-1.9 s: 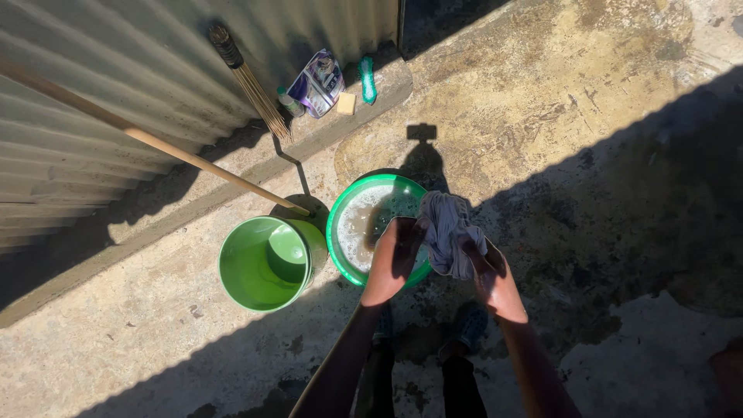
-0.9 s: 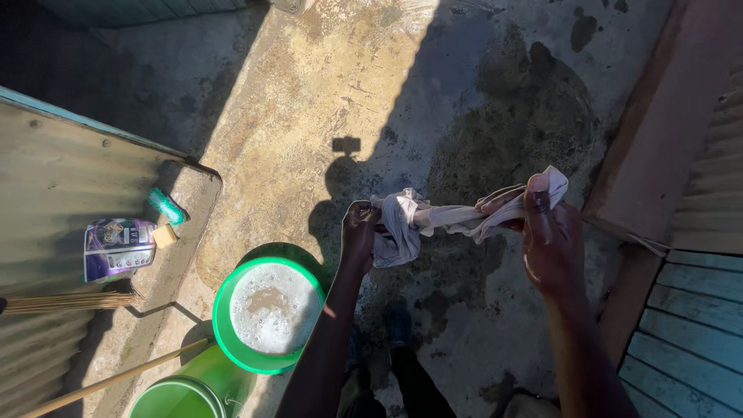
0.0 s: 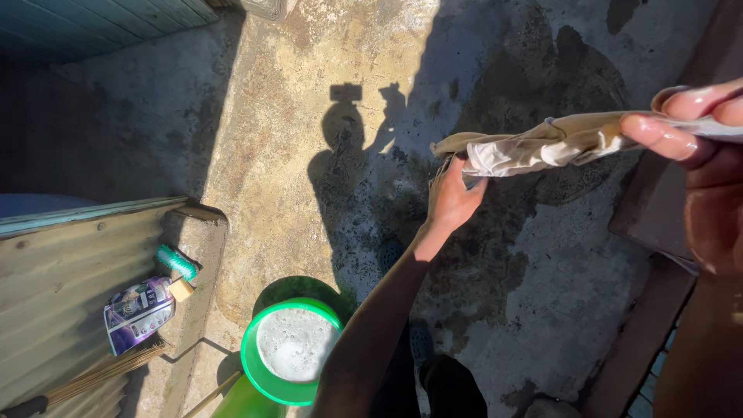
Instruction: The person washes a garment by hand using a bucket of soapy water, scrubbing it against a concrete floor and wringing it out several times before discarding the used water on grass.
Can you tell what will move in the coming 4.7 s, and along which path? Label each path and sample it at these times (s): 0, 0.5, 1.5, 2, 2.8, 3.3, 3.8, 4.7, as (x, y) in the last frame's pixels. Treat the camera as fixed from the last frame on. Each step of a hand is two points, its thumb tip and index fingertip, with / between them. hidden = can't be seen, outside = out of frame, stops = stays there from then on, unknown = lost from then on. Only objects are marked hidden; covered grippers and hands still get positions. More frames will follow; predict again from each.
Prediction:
pale lavender T-shirt rag: (557, 145) (499, 59) outside outside (450, 11) (346, 5) (424, 52) outside
left hand: (485, 180)/(473, 161) (375, 33)/(378, 26) (463, 5)/outside (448, 36)/(444, 9) outside (308, 28)/(300, 15) (403, 97)/(397, 92) (520, 3)/outside
right hand: (695, 118)/(625, 139) outside/(654, 21) (561, 12)/outside (509, 40)/(517, 23) (449, 22)/(472, 11) (355, 33)/(348, 15) (451, 69)/(440, 59) (581, 26)/(592, 1)

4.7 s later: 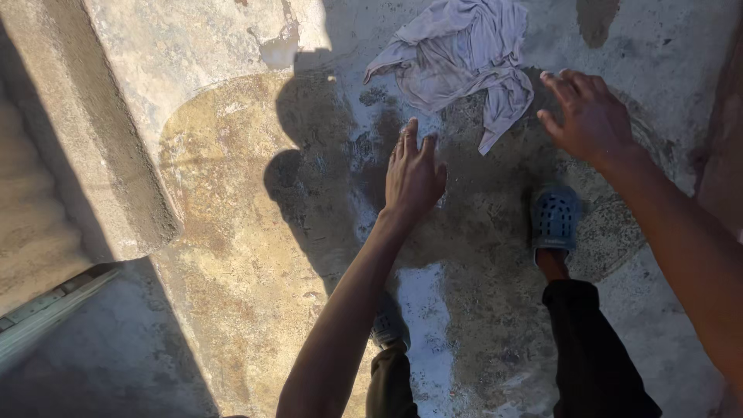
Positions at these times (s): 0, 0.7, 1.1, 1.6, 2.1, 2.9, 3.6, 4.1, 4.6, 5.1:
pale lavender T-shirt rag: (459, 58) (470, 21) outside (663, 31) (510, 118) (595, 208) (570, 301) (658, 392) (515, 340) (608, 390)
left hand: (439, 164)/(429, 131) (454, 49)/(426, 32) outside (603, 73)/(599, 45) (479, 175)/(457, 159) (525, 220)/(533, 198) (546, 314)/(538, 297) (615, 368)/(622, 362) (475, 349)/(466, 336) (583, 396)/(576, 382)
right hand: (544, 117)/(549, 77) (499, 47)/(483, 24) unknown

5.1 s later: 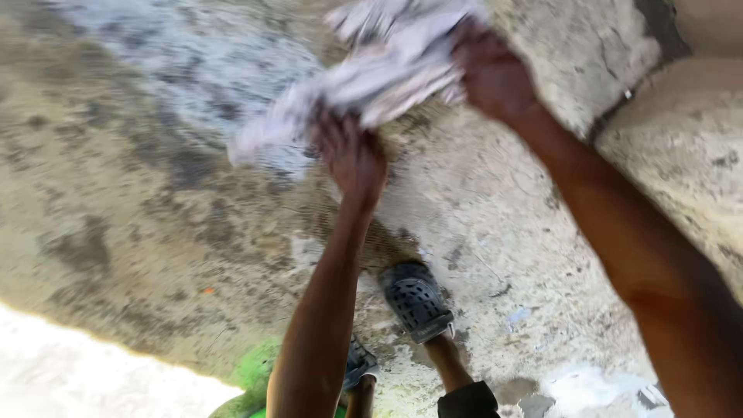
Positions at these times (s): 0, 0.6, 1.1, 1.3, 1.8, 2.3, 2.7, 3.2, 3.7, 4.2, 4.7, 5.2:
pale lavender T-shirt rag: (371, 75) (437, 176) (344, 215) (423, 218) (380, 280) (368, 302) (482, 292) (434, 335) (505, 361) (502, 403) outside outside
left hand: (369, 128)/(354, 116) (378, 177)/(373, 153) (322, 292)/(308, 279) (413, 276)/(400, 256) (316, 316)/(315, 298) (367, 356)/(355, 351) (452, 338)/(452, 328) (408, 392)/(402, 385) (487, 401)/(489, 391) outside outside outside
right hand: (473, 70)/(461, 37) (420, 232)/(444, 212) (389, 253)/(359, 250) (487, 235)/(468, 220) (390, 316)/(394, 291) (409, 335)/(383, 337) (527, 330)/(517, 314) (468, 367)/(449, 362) (539, 399)/(541, 383) (508, 417)/(512, 406) outside outside

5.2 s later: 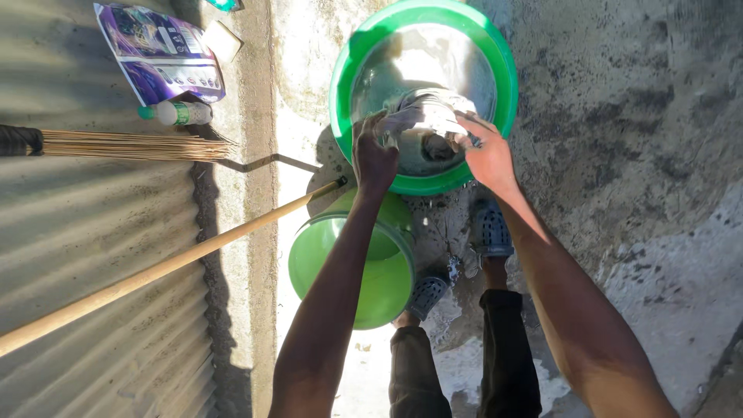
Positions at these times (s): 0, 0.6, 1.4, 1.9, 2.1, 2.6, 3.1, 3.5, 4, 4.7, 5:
pale lavender T-shirt rag: (425, 120) (428, 91) (426, 116) (421, 119) (422, 130) (410, 131) (406, 129) (393, 102) (408, 135) (405, 117) (403, 143)
left hand: (391, 133)/(384, 119) (429, 172)/(422, 151) (414, 133)/(405, 129) (405, 143)/(394, 138) (417, 161)/(411, 164) (425, 177)/(407, 158) (399, 114)/(408, 114) (406, 134)/(417, 133) (414, 118)/(415, 130) (427, 167)/(417, 124) (333, 113)/(378, 86)
right hand: (461, 141)/(460, 124) (478, 159)/(469, 154) (469, 144)/(471, 143) (465, 134)/(471, 137) (450, 129)/(444, 127) (432, 120)/(418, 129) (434, 151)/(431, 143) (434, 94)/(405, 110) (427, 161)/(428, 134) (433, 132)/(416, 134) (466, 144)/(400, 143)

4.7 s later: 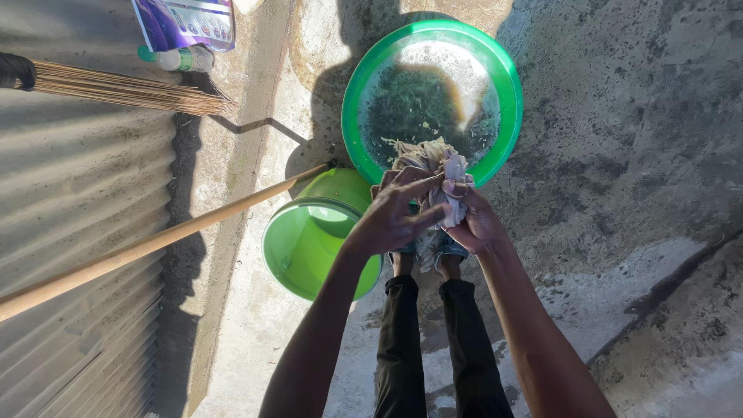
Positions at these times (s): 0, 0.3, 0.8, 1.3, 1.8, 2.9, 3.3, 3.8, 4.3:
pale lavender T-shirt rag: (435, 176) (436, 211) (436, 220) (429, 172) (440, 168) (435, 163) (439, 147) (428, 163) (465, 175)
left hand: (439, 217)/(437, 173) (372, 150)/(412, 129) (441, 230)/(436, 178) (448, 164)/(434, 127) (455, 143)/(433, 124) (452, 172)/(445, 154) (446, 156)/(434, 127) (386, 139)/(391, 105) (373, 179)/(373, 139)
right hand: (449, 183)/(429, 171) (481, 222)/(423, 194) (474, 215)/(427, 205) (409, 208)/(417, 189) (417, 195)/(457, 151) (409, 215)/(424, 207) (411, 194)/(428, 181) (449, 182)/(461, 142) (544, 145)/(519, 153)

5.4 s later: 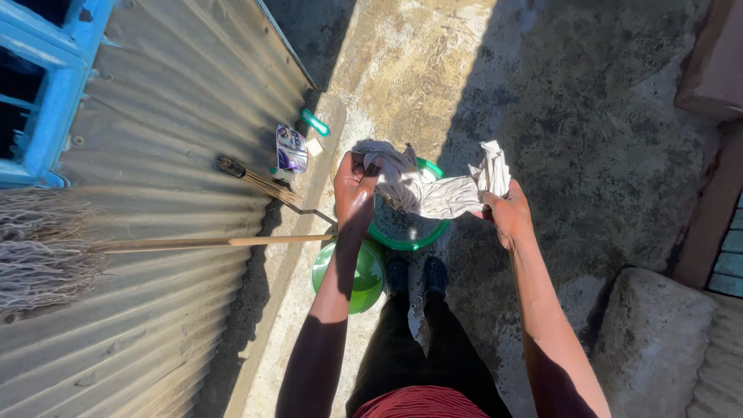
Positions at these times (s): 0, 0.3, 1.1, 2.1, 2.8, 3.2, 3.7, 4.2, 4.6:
pale lavender T-shirt rag: (432, 189) (424, 187) (406, 181) (443, 115) outside outside outside outside outside
left hand: (382, 167)/(378, 160) (420, 128)/(412, 122) (351, 166)/(345, 155) (335, 98)/(330, 98) (386, 25)/(380, 22) outside outside outside (345, 22)/(327, 24)
right hand: (483, 196)/(485, 186) (466, 214)/(490, 197) (444, 159)/(456, 145) (553, 87)/(552, 72) outside outside outside outside outside

